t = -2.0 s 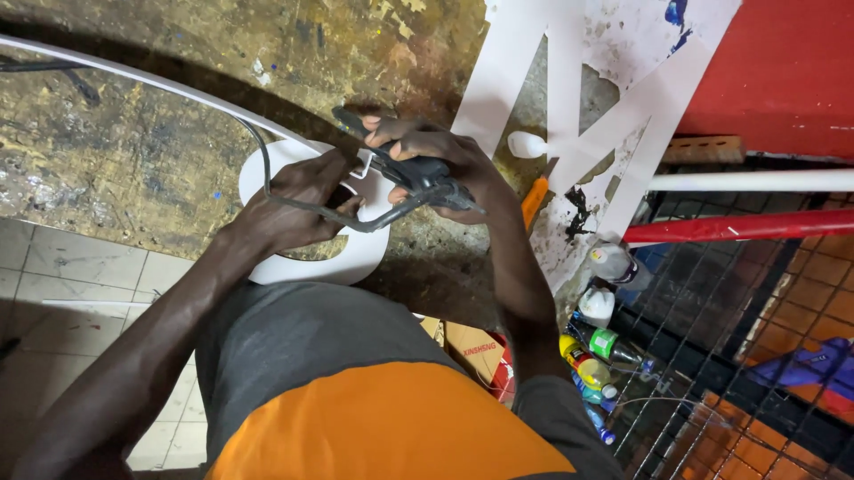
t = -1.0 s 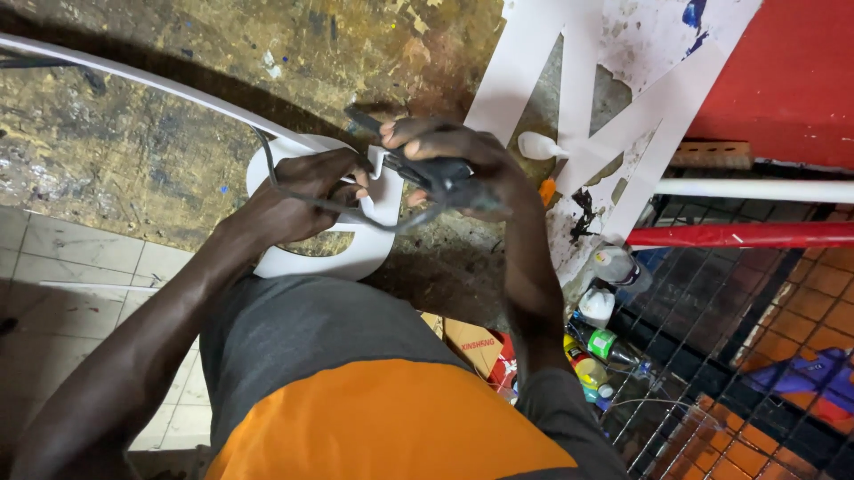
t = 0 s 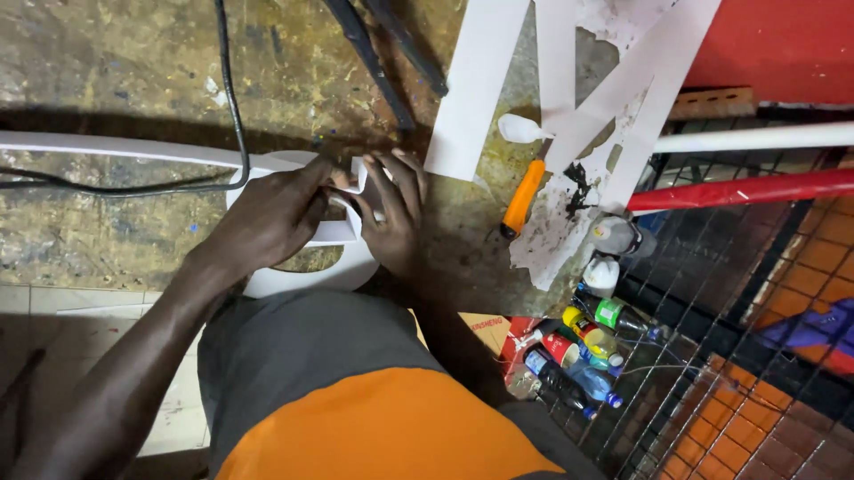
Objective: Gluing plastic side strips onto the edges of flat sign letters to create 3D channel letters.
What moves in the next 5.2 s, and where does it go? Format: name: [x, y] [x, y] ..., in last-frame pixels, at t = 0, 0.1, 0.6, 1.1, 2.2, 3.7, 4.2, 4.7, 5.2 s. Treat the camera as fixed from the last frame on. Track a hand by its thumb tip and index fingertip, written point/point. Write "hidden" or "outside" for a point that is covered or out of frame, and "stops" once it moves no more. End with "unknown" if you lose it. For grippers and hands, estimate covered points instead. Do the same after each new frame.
white letter 'a' with long side strip: [327, 227] [326, 228] [331, 219] [330, 216] [331, 206] [334, 206] [330, 216] [326, 222] [331, 235]
left hand: [327, 200]/[338, 183] [325, 206]/[346, 182] [304, 195]/[333, 183] [286, 187]/[318, 184] [322, 150]/[343, 144] [339, 170]/[349, 169] [322, 170]/[349, 169] [331, 169]/[348, 170] [349, 174]/[365, 178]
right hand: [350, 187]/[366, 161] [351, 181]/[366, 157] [369, 178]/[366, 161] [367, 175]/[371, 164] [373, 171]/[368, 161] [368, 169]/[369, 166] [356, 178]/[371, 164] [352, 185]/[368, 164] [352, 194]/[377, 164]

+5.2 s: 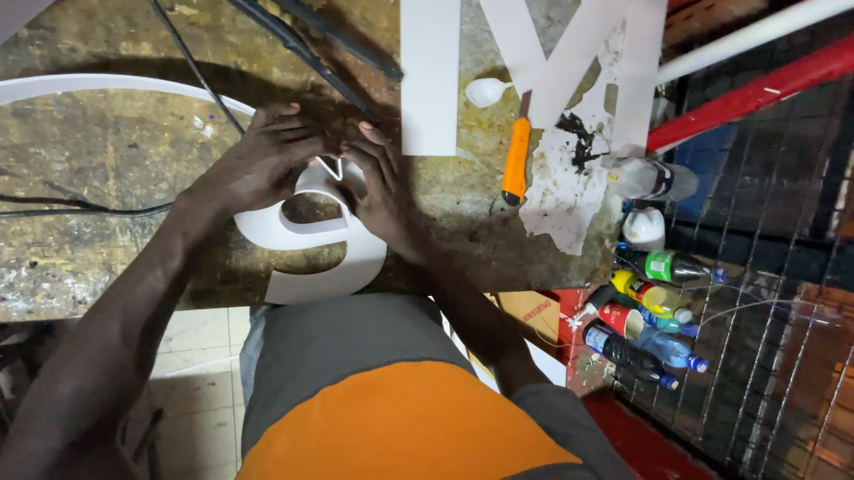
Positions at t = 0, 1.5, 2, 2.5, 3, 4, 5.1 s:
white letter 'a' with long side strip: [314, 224] [341, 198] [346, 207] [350, 195] [361, 192] [365, 203] [364, 196]
small white glue bottle: [486, 92] [486, 92] [486, 92] [486, 92] [486, 92] [423, 142] [425, 169]
left hand: [318, 166]/[329, 164] [329, 180]/[333, 180] [332, 173]/[340, 172] [342, 165]/[343, 168] [341, 166]/[340, 173] [335, 178]/[331, 184] [340, 167]/[332, 180]
right hand: [325, 183]/[340, 150] [358, 168]/[370, 177] [371, 184]/[387, 199] [348, 157]/[365, 171] [459, 116]/[484, 124] [413, 136]/[418, 130] [423, 166]/[426, 167]

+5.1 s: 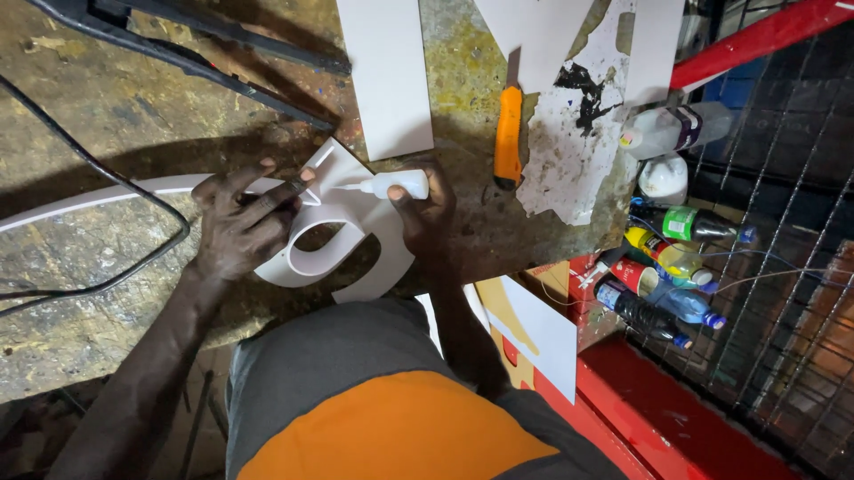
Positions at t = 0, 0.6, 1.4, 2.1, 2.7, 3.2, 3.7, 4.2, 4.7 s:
white letter 'a' with long side strip: [334, 232] [332, 237] [339, 242] [328, 247] [325, 249] [322, 257] [319, 252] [323, 252] [321, 236]
small white glue bottle: [399, 185] [394, 200] [455, 140] [465, 91] stops
left hand: [299, 207]/[295, 220] [297, 198]/[293, 215] [298, 200]/[296, 212] [292, 200]/[290, 214] [284, 204]/[284, 207] [283, 205]/[289, 208] [288, 213]/[291, 217] [295, 216]/[297, 203] [292, 208]/[283, 207]
right hand: [394, 190]/[399, 182] [381, 205]/[394, 188] [431, 146]/[459, 114] [318, 200]/[319, 182] [316, 200]/[320, 193] [313, 200]/[319, 198] [318, 192]/[322, 201] [314, 198]/[319, 194] [325, 199]/[328, 201]

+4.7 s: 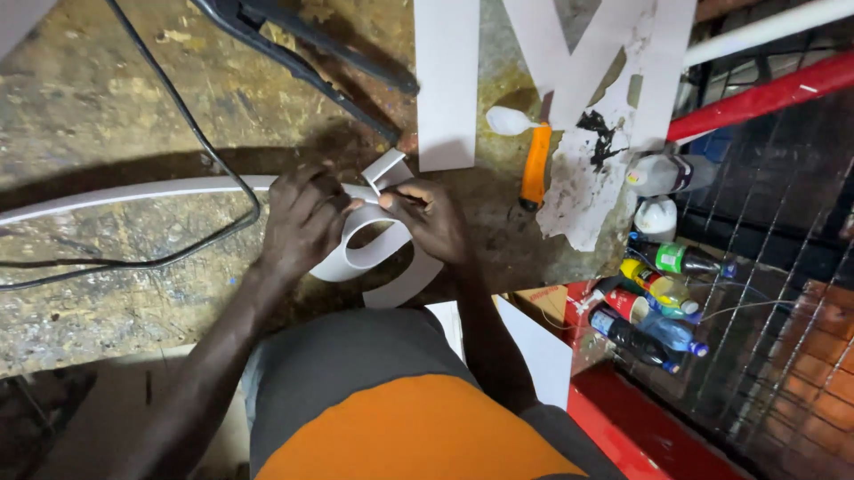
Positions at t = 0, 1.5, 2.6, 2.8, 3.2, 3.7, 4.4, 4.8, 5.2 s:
white letter 'a' with long side strip: [376, 235] [375, 229] [378, 246] [387, 248] [395, 255] [412, 246] [423, 230] [417, 227] [418, 213]
left hand: [357, 206]/[348, 205] [366, 201]/[372, 201] [344, 196]/[361, 188] [347, 206]/[370, 191] [362, 215]/[396, 196] [333, 237]/[364, 226] [256, 209]/[257, 188] [354, 226]/[359, 203] [371, 197]/[404, 168]
right hand: [384, 201]/[383, 205] [386, 194]/[380, 191] [392, 197]/[389, 204] [404, 211]/[400, 213] [411, 221]/[403, 205] [424, 237]/[408, 223] [446, 219]/[423, 206] [421, 231]/[416, 212] [407, 199]/[411, 180]

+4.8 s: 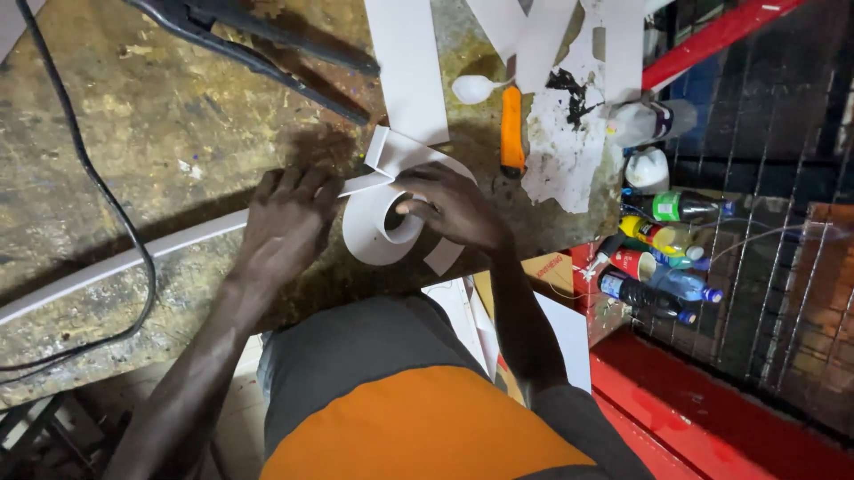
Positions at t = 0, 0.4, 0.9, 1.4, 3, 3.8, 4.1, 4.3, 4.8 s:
black corded heat-bending tongs: [203, 21] [203, 21] [203, 21] [203, 21] [203, 21] [203, 21] [209, 30] [235, 1] outside
white letter 'a' with long side strip: [398, 204] [394, 186] [392, 190] [395, 192] [401, 184] [398, 203] stops
white letter 'r' with long side strip: outside outside outside outside outside outside outside outside [233, 21]
left hand: [335, 212]/[337, 189] [347, 180]/[374, 147] [348, 175]/[378, 152] [350, 182]/[379, 153] [358, 179]/[375, 135] [134, 82]/[127, 59] outside outside [156, 101]/[114, 45]
right hand: [400, 205]/[392, 188] [380, 175]/[381, 156] [385, 185]/[390, 170] [390, 181]/[395, 168] [390, 179]/[395, 164] [317, 118]/[313, 23] [249, 61]/outside [233, 61]/outside [473, 2]/outside

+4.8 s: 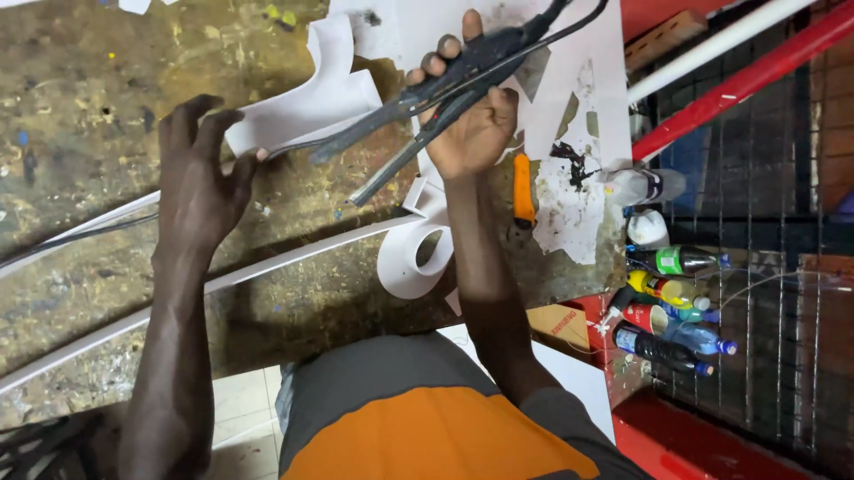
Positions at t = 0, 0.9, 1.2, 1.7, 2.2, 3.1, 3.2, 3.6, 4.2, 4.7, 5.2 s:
black corded heat-bending tongs: [478, 67] [431, 57] [422, 56] [456, 55] [411, 78] [336, 131] [324, 134] [273, 134] [246, 116] [227, 108] [231, 126]
white letter 'r' with long side strip: [318, 101] [318, 121] [318, 121] [314, 130] [307, 128] [304, 117] [311, 107] [323, 110] [303, 95] [289, 84] [282, 84]
left hand: [256, 153]/[239, 114] [141, 43]/outside [357, 177]/[329, 125] [341, 184]/[328, 159] [302, 202]/[278, 163] [261, 209]/[258, 192] [276, 199]/[267, 171] [261, 218]/[241, 183] [258, 203]/[241, 169] [246, 190]/[235, 135] [240, 193]/[230, 129]
right hand: [492, 88]/[469, 18] [394, 94]/[412, 27] [392, 73]/[396, 37] [428, 61]/[426, 14] [454, 102]/[386, 62] [402, 174]/[331, 119] [392, 175]/[319, 126] [351, 182]/[288, 140] [311, 178]/[284, 144] [302, 170]/[267, 140] [305, 193]/[263, 153]

